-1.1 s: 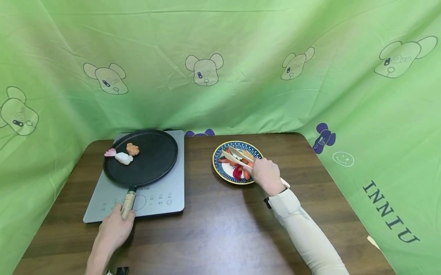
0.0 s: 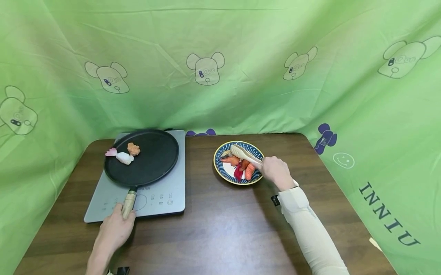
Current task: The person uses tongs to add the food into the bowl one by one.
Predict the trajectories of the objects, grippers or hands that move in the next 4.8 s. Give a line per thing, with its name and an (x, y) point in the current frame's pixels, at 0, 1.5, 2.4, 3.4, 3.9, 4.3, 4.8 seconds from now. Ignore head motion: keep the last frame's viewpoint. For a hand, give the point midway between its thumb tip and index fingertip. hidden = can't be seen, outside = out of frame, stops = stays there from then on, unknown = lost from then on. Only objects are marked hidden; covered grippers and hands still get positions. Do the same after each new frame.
cream and pink tongs: (256, 162) (259, 159) (244, 162) (207, 157) (198, 158) (192, 159) (188, 156)
right hand: (265, 167) (270, 168) (250, 167) (218, 165) (207, 165) (203, 166) (198, 163)

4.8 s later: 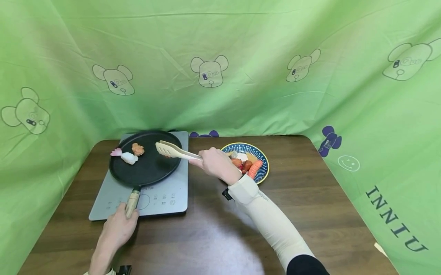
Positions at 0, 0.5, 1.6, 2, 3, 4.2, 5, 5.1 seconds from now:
cream and pink tongs: (190, 157) (186, 157) (177, 154) (176, 153) (173, 147) (168, 148) (183, 142) (188, 142)
right hand: (200, 163) (195, 163) (185, 159) (184, 158) (181, 153) (174, 152) (191, 149) (197, 149)

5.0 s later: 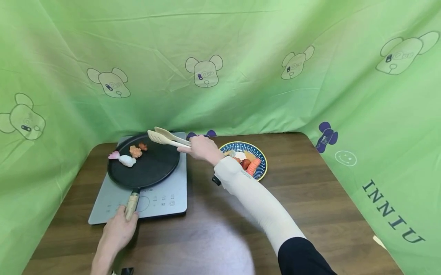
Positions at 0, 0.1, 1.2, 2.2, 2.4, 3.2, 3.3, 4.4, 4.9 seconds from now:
cream and pink tongs: (181, 143) (186, 142) (237, 143) (262, 154) (262, 155) (261, 155) (261, 155) (265, 155) (266, 156)
orange-brown chicken wing: (238, 160) (238, 160) (238, 160) (238, 160) (238, 160) (230, 160) (230, 160) (230, 155) (230, 149)
right hand: (189, 150) (195, 149) (244, 150) (268, 158) (269, 159) (269, 159) (269, 159) (272, 159) (273, 161)

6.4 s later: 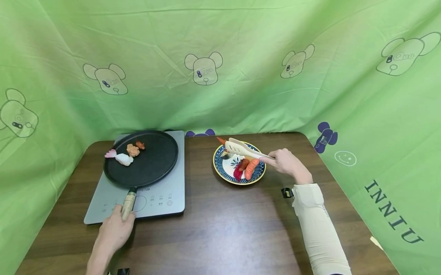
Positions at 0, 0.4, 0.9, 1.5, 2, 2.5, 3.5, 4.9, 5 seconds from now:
cream and pink tongs: (262, 157) (260, 157) (259, 156) (249, 151) (234, 147) (220, 144) (199, 148) (181, 162) (179, 163)
orange-brown chicken wing: (226, 144) (223, 142) (222, 141) (211, 137) (193, 133) (178, 132) (156, 140) (136, 161) (136, 163)
right hand: (271, 163) (269, 163) (269, 163) (259, 158) (244, 153) (229, 151) (208, 155) (190, 168) (189, 168)

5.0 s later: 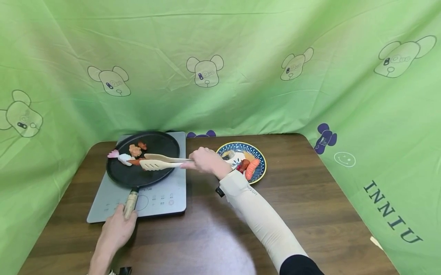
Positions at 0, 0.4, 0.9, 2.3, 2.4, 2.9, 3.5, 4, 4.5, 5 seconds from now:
cream and pink tongs: (181, 163) (179, 164) (176, 165) (164, 166) (164, 166) (165, 166) (164, 165) (171, 164) (192, 159) (212, 156)
orange-brown chicken wing: (139, 163) (137, 165) (133, 165) (123, 163) (123, 164) (125, 163) (129, 166) stops
right hand: (190, 168) (189, 170) (185, 171) (172, 171) (171, 172) (173, 171) (171, 170) (179, 169) (198, 164) (219, 162)

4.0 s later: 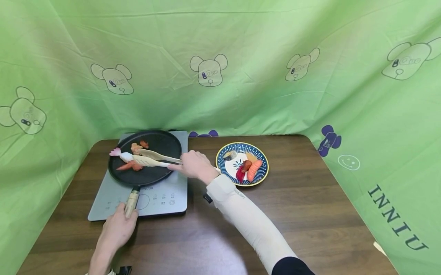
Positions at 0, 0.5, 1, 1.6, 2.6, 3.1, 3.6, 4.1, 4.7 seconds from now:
cream and pink tongs: (172, 163) (194, 159) (214, 157) (247, 158) (289, 164) (294, 163) (289, 159) (288, 161) (274, 155)
right hand: (180, 169) (200, 164) (221, 163) (254, 164) (297, 169) (302, 165) (298, 161) (298, 163) (283, 159)

